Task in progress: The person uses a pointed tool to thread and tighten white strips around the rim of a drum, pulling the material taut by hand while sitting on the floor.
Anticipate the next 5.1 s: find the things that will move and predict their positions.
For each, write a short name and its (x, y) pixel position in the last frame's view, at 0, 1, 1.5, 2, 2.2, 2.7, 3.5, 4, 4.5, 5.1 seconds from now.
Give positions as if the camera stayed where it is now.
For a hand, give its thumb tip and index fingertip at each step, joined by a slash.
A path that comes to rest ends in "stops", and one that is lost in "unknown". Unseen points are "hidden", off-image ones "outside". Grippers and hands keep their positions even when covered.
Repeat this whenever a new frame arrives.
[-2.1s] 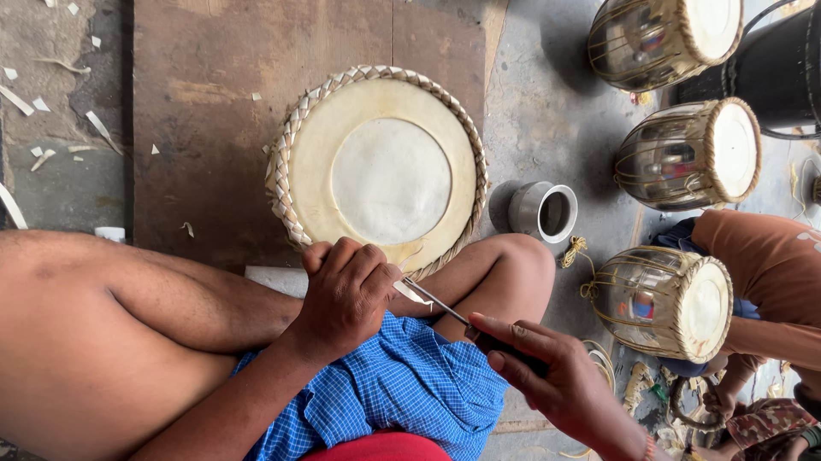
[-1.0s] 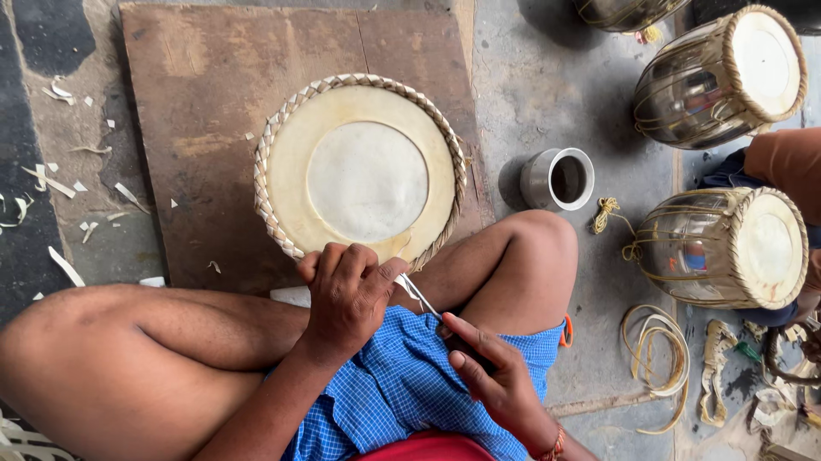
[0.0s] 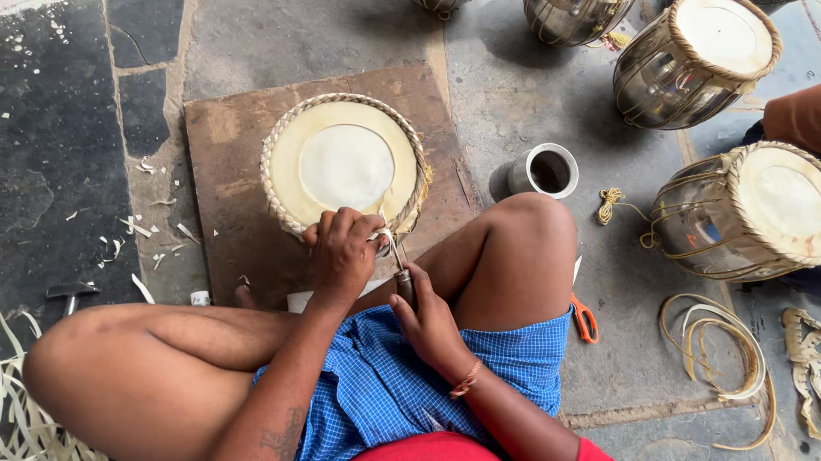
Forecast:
metal drum with braided rim: (345, 173) (347, 148) (341, 151) (344, 156) (344, 157) (343, 155) (343, 152) (347, 149) (345, 147) (338, 152)
white rawhide strip: (382, 237) (391, 203) (397, 211) (394, 219) (384, 226) (386, 226) (386, 222) (387, 219) (387, 210) (385, 225)
left hand: (384, 236)/(382, 221) (391, 206)/(394, 200) (390, 214)/(405, 194) (397, 213)/(396, 204) (384, 211)/(381, 204) (371, 211)/(366, 207) (378, 208)/(371, 208) (378, 210)/(375, 209) (382, 210)/(377, 206) (377, 231)/(378, 203)
right hand: (397, 289)/(408, 253) (409, 212)/(411, 202) (407, 219)/(410, 218) (403, 217)/(403, 213) (400, 244)/(408, 227) (391, 314)/(402, 257) (386, 309)/(398, 255) (402, 227)/(402, 201) (392, 207)/(394, 201) (413, 218)/(419, 210)

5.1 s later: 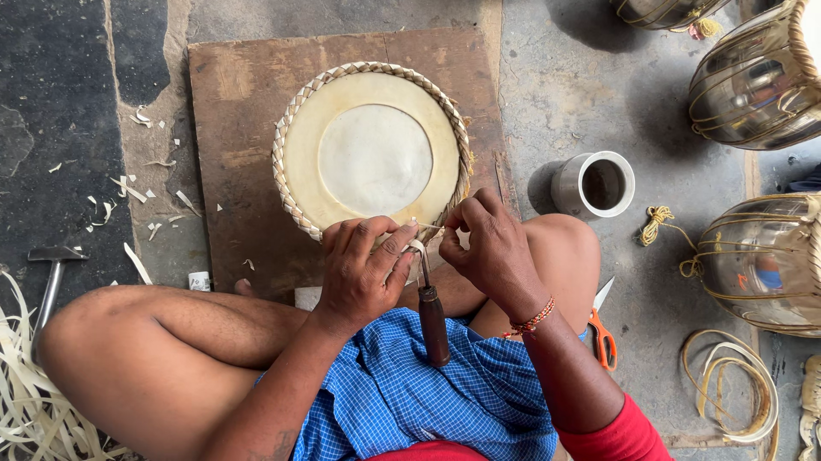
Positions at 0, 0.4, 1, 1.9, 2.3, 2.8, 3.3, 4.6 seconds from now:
metal drum with braided rim: (372, 158) (372, 160) (368, 150) (375, 142) (374, 139) (365, 136) (365, 173) (339, 162)
wooden-handled awl: (431, 311) (431, 311) (411, 346) (407, 318) (407, 318) (416, 335) (441, 244) (380, 183)
white rawhide strip: (418, 245) (420, 251) (398, 255) (397, 243) (395, 241) (400, 216) (296, 85) (321, 117)
left hand: (409, 252)/(414, 224) (415, 254)/(418, 227) (388, 246)/(396, 227) (392, 248)/(392, 231) (394, 247)/(383, 230) (394, 208)/(382, 197) (316, 106)/(304, 126) (368, 129)/(333, 119)
right hand: (450, 236)/(457, 229) (423, 286)/(438, 270) (423, 353)/(403, 339) (425, 250)/(430, 259) (411, 236)/(423, 241) (437, 337)/(425, 313) (451, 275)/(451, 224) (398, 203)/(402, 168)

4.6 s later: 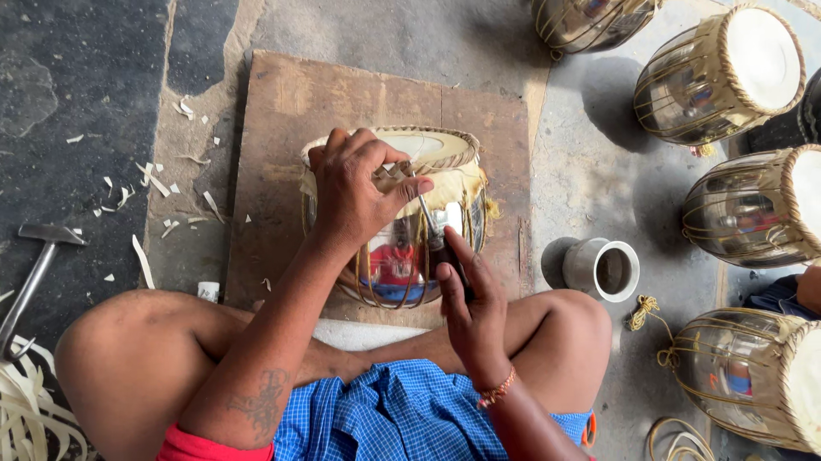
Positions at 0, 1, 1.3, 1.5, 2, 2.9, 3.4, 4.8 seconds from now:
metal drum with braided rim: (396, 215) (450, 280) (451, 278) (455, 287) (453, 283) (454, 275) (452, 276) (467, 244)
wooden-handled awl: (440, 248) (462, 395) (462, 395) (462, 395) (462, 395) (462, 395) (462, 395) (506, 314)
white rawhide strip: (389, 168) (472, 344) (474, 348) (482, 340) (479, 331) (472, 317) (473, 322) (512, 212)
left hand: (436, 192)/(398, 171) (473, 343)/(492, 334) (471, 340)/(482, 327) (474, 328)/(471, 325) (490, 351)/(478, 338) (479, 333)/(468, 324) (487, 342)/(474, 334) (508, 241)/(509, 232)
right hand: (449, 269)/(455, 232) (485, 344)/(472, 342) (489, 367)/(470, 346) (496, 367)/(474, 330) (485, 354)/(478, 317) (490, 340)/(493, 331) (487, 342)/(488, 321) (504, 350)/(483, 301)

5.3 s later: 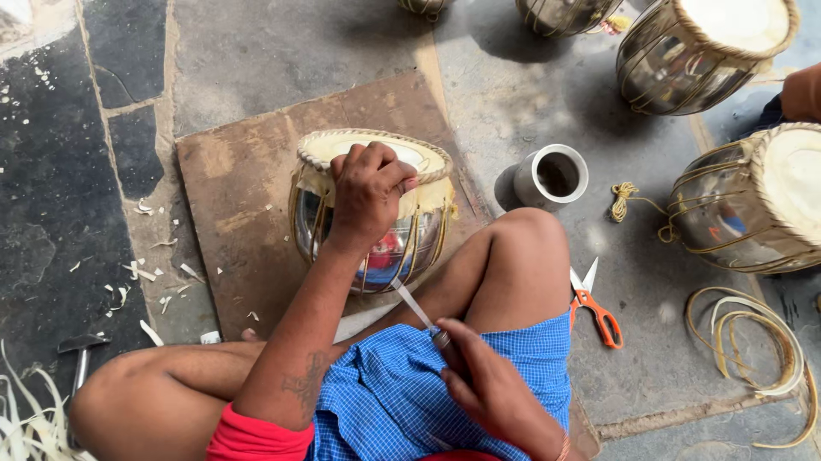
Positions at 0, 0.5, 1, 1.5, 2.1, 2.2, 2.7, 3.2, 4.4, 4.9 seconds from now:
metal drum with braided rim: (372, 209) (378, 202) (339, 193) (335, 195) (328, 198) (322, 199) (310, 187) (306, 184) (309, 224) (315, 242)
wooden-handled awl: (443, 339) (410, 325) (410, 325) (410, 325) (433, 277) (431, 249) (403, 224) (404, 237) (391, 295) (404, 312)
white rawhide strip: (389, 190) (409, 230) (385, 236) (369, 235) (334, 157) (327, 150) (313, 146) (318, 153) (356, 249) (374, 281)
left hand: (417, 176)/(413, 173) (407, 245)/(405, 224) (377, 232)/(372, 210) (370, 234)/(370, 216) (351, 182)/(331, 158) (343, 178)/(322, 153) (343, 175)/(310, 152) (353, 180)/(315, 159) (355, 243)/(353, 238) (365, 281)/(369, 261)
right hand: (443, 364)/(440, 314) (419, 285)/(421, 275) (398, 267)/(411, 252) (380, 263)/(390, 256) (431, 305)/(427, 268) (433, 281)/(434, 238) (405, 245)/(404, 206) (414, 232)/(395, 216) (394, 306)/(390, 277) (384, 271)/(388, 268)

